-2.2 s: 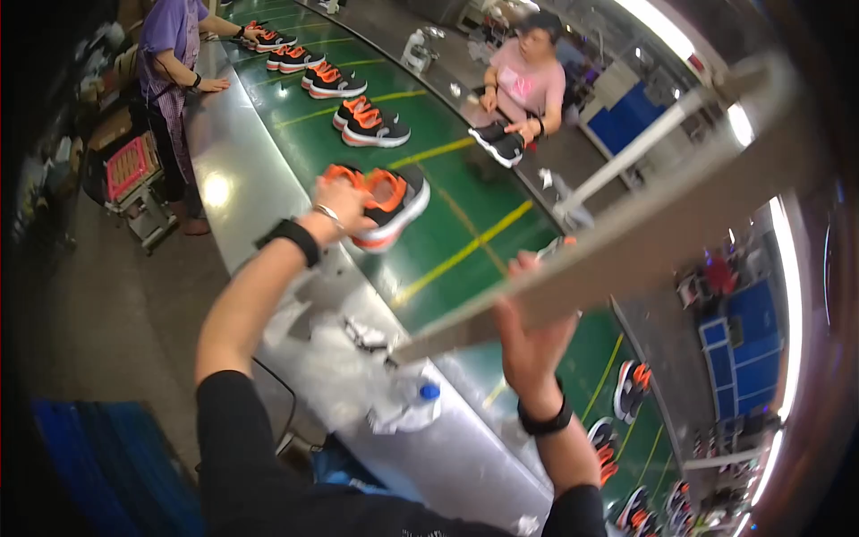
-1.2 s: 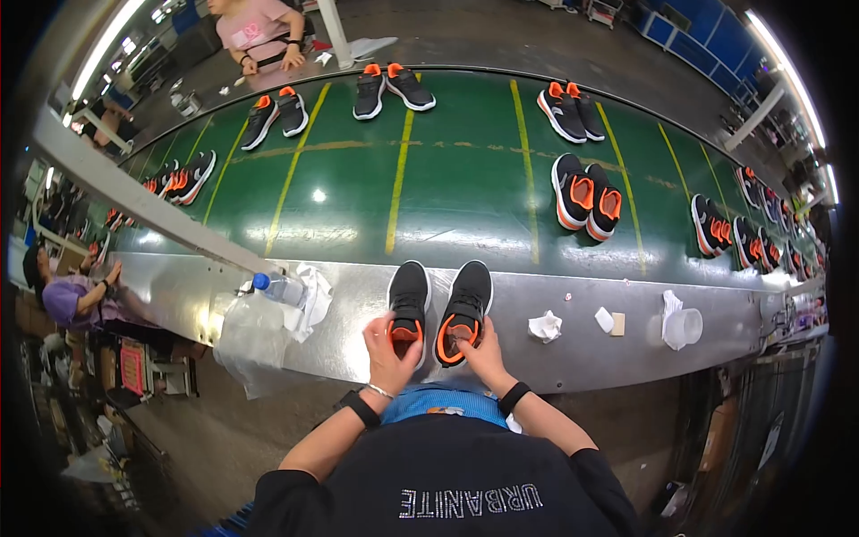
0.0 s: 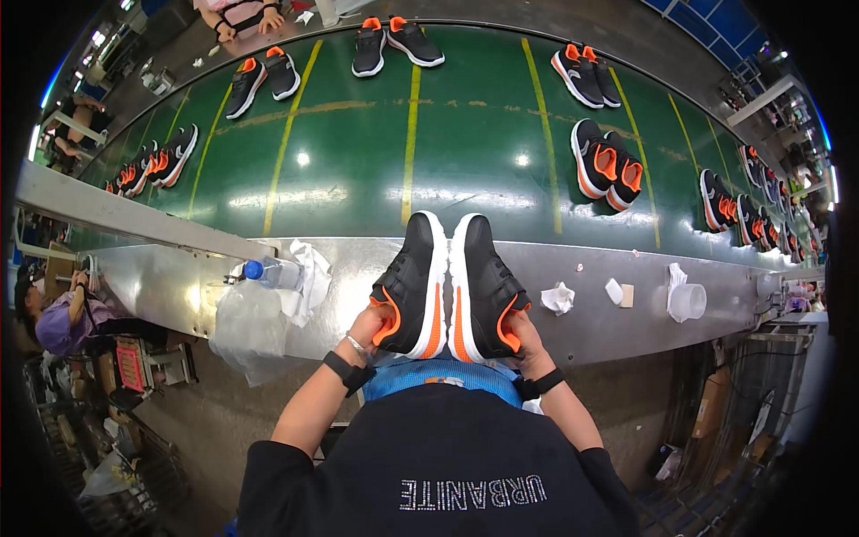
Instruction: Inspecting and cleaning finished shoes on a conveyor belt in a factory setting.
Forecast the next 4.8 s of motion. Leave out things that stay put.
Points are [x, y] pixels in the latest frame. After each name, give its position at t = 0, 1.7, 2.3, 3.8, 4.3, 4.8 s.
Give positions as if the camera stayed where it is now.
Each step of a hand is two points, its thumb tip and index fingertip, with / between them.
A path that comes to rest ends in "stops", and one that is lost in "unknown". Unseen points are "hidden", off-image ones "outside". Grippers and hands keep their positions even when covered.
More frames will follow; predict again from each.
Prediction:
black and orange sneaker (left foot): [413, 287] [395, 284] [397, 264] [372, 284] [379, 291] [380, 300]
black and orange sneaker (right foot): [483, 289] [472, 302] [472, 302] [446, 285] [431, 286] [429, 299]
small white wiping cloth: [557, 298] [541, 283] [455, 260] [534, 315] stops
left hand: [394, 315]/[404, 300] [375, 291]/[392, 281] [385, 297]/[389, 287] [367, 323]/[351, 280] [381, 329]/[349, 284] [357, 298]/[357, 285]
right hand: [500, 315]/[489, 300] [546, 288]/[548, 282] [456, 256]/[457, 252] [451, 319]/[477, 276] [440, 327]/[454, 283] [449, 300]/[454, 286]

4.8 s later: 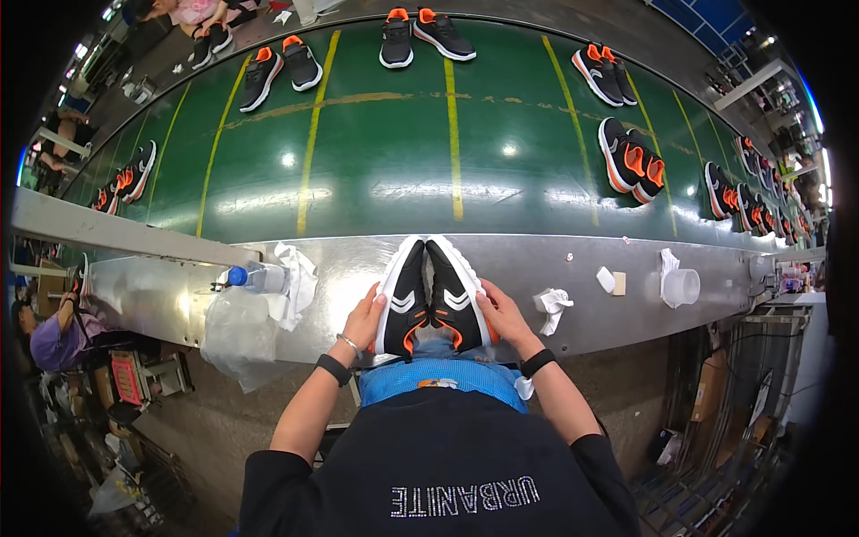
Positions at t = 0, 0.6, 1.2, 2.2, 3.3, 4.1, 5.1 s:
black and orange sneaker (left foot): [403, 298] [385, 285] [367, 267] [347, 248] [283, 251] [284, 261] [285, 267]
black and orange sneaker (right foot): [456, 295] [460, 280] [454, 264] [430, 297] stops
small white wiping cloth: [552, 307] [552, 307] [552, 307] [507, 299] [386, 273] [361, 322] [465, 281]
left hand: [380, 297]/[376, 284] [363, 265]/[380, 275] [340, 247]/[364, 254] [335, 241]/[350, 241] [292, 254]/[305, 242] [287, 260]/[311, 252] [286, 261]/[310, 256]
right hand: [478, 295]/[479, 280] [490, 265]/[477, 264] [493, 248]/[466, 249] [509, 293]/[515, 279] [386, 279]/[379, 269] [391, 316]/[378, 312] [469, 297]/[482, 270]

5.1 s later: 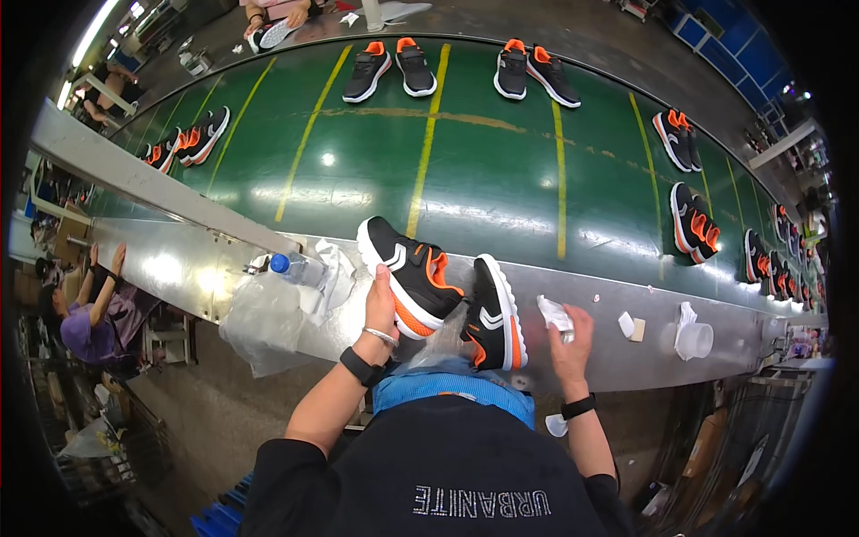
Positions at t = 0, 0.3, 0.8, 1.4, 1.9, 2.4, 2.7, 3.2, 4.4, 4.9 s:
black and orange sneaker (left foot): [408, 277] [406, 281] [439, 282] [436, 291] [490, 302] [490, 302] [490, 302] [490, 302] [426, 301] [485, 248]
black and orange sneaker (right foot): [494, 314] [498, 306] [528, 296] [542, 296] [559, 333] [585, 321] [566, 327] [550, 327] [498, 314] [529, 240]
small white wiping cloth: [554, 315] [565, 327] [565, 327] [565, 327] [565, 327] [564, 316] [552, 294] [564, 284] [579, 338] [579, 338]
left hand: [380, 265]/[402, 264] [372, 269]/[400, 266] [396, 267]/[442, 272] [400, 281]/[429, 282] [492, 358]/[509, 332] [514, 312]/[506, 310] [508, 315]/[499, 316] [502, 331]/[501, 325] [389, 331]/[392, 312] [455, 327]/[453, 319]
right hand: [549, 330]/[564, 307] [499, 320]/[509, 300] [537, 295]/[499, 288] [535, 296]/[499, 290] [528, 310]/[504, 308] [560, 334]/[564, 328] [536, 315]/[544, 310] [558, 300]/[559, 298] [467, 370]/[455, 346] [515, 289]/[513, 275]

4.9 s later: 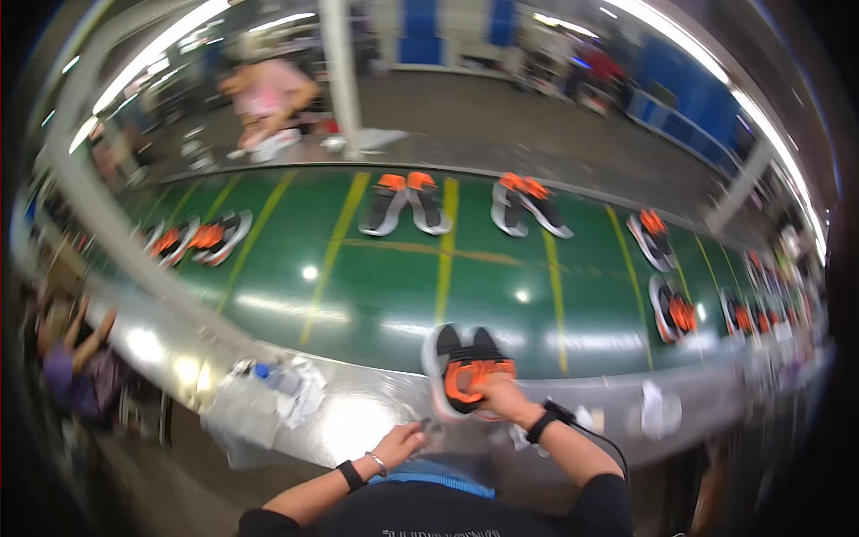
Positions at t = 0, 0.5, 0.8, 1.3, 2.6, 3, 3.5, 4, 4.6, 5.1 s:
black and orange sneaker (left foot): [450, 371] [499, 312] hidden hidden [551, 320] stops
black and orange sneaker (right foot): [489, 362] [537, 306] hidden hidden [582, 323] stops
black and orange sneaker (left foot): [208, 238] [208, 238] [208, 238] [215, 236] [205, 479] [390, 423] [394, 423] [393, 420] [380, 415] [369, 416]
black and orange sneaker (right foot): [228, 238] [228, 238] [228, 238] [238, 233] [235, 479] [437, 432] [454, 436] [453, 429] [457, 434] [453, 438]
left hand: [424, 439]/[424, 433] [294, 436]/[288, 425] [229, 340]/[223, 325] [235, 254]/[239, 249] [225, 515]/[208, 481] [407, 487]/[405, 461] [375, 443]/[386, 430] [375, 437]/[384, 426] [360, 431]/[363, 401] [353, 433]/[351, 397]
right hand: [481, 405]/[479, 393] [488, 315]/[488, 286] [257, 300]/[263, 240] [327, 279]/[333, 264] [315, 434]/[304, 405] [427, 465]/[457, 435] [463, 460]/[459, 446] [462, 456]/[457, 442] [463, 458]/[474, 424] [469, 461]/[477, 428]

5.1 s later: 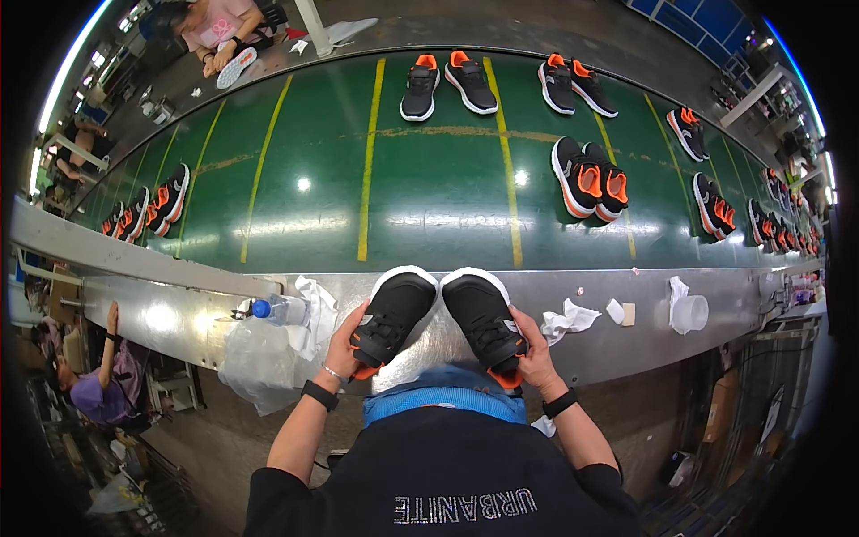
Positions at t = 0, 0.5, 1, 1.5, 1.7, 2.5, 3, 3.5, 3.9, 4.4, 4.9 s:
black and orange sneaker (right foot): [485, 324] [480, 314] [464, 314] [467, 317] [457, 312] [455, 313] [473, 314] [478, 308] stops
small white wiping cloth: [569, 321] [569, 321] [569, 321] [569, 321] [569, 321] [499, 321] [522, 311] stops
left hand: [379, 342]/[368, 302] [385, 348]/[363, 303] [385, 319]/[378, 302] [376, 304]/[386, 308] [376, 313]/[375, 304] [462, 350]/[445, 357] [454, 372]/[452, 358] [422, 423]/[426, 415] [429, 419]/[425, 408] [425, 411]/[419, 397] [412, 412]/[409, 402]
right hand: [507, 347]/[511, 310] [493, 350]/[503, 309] [481, 323]/[487, 299] [489, 312]/[482, 304] [477, 318]/[479, 303] [504, 325]/[506, 318] [540, 314]/[546, 302] [442, 403]/[437, 396] [439, 400]/[433, 397] [430, 400]/[428, 399] [431, 401]/[425, 394]

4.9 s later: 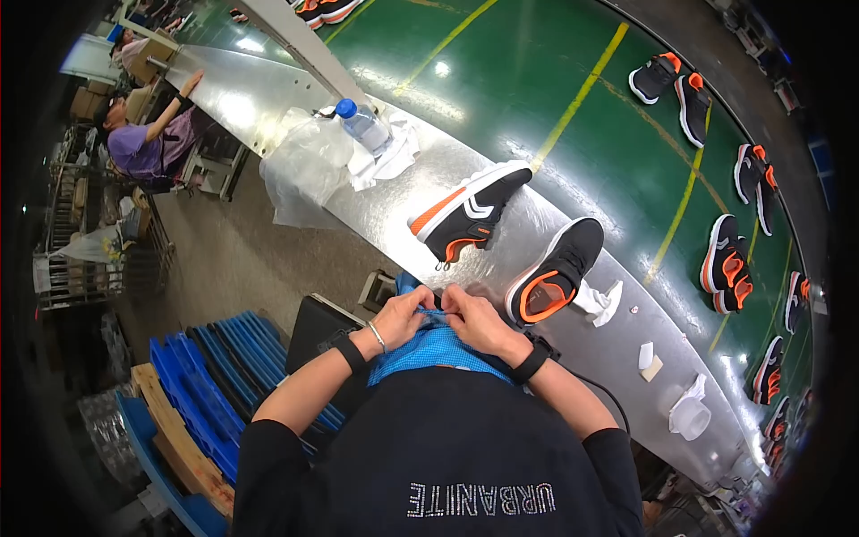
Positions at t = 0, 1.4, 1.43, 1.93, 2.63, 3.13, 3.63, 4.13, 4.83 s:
clear plastic bag of cotton swabs: hidden [462, 282] [462, 280] [485, 256] [484, 211] [482, 178] [472, 152] [469, 143] [499, 150]
cotton swab: hidden hidden hidden hidden hidden hidden hidden [447, 128] [457, 19]
left hand: [423, 314]/[429, 302] [454, 273]/[465, 245] [456, 270]/[467, 238] [460, 258]/[474, 251] [466, 184]/[454, 187] [470, 168]/[466, 163] [464, 143]/[460, 140] [461, 130]/[456, 129] [455, 14]/[459, 15]
right hand: [451, 316]/[450, 306] [474, 280]/[478, 284] [477, 278]/[481, 283] [495, 240]/[502, 243] [484, 171]/[490, 171] [481, 172]/[483, 159] [485, 158]/[481, 150] [487, 150]/[487, 136] [512, 153]/[506, 151]

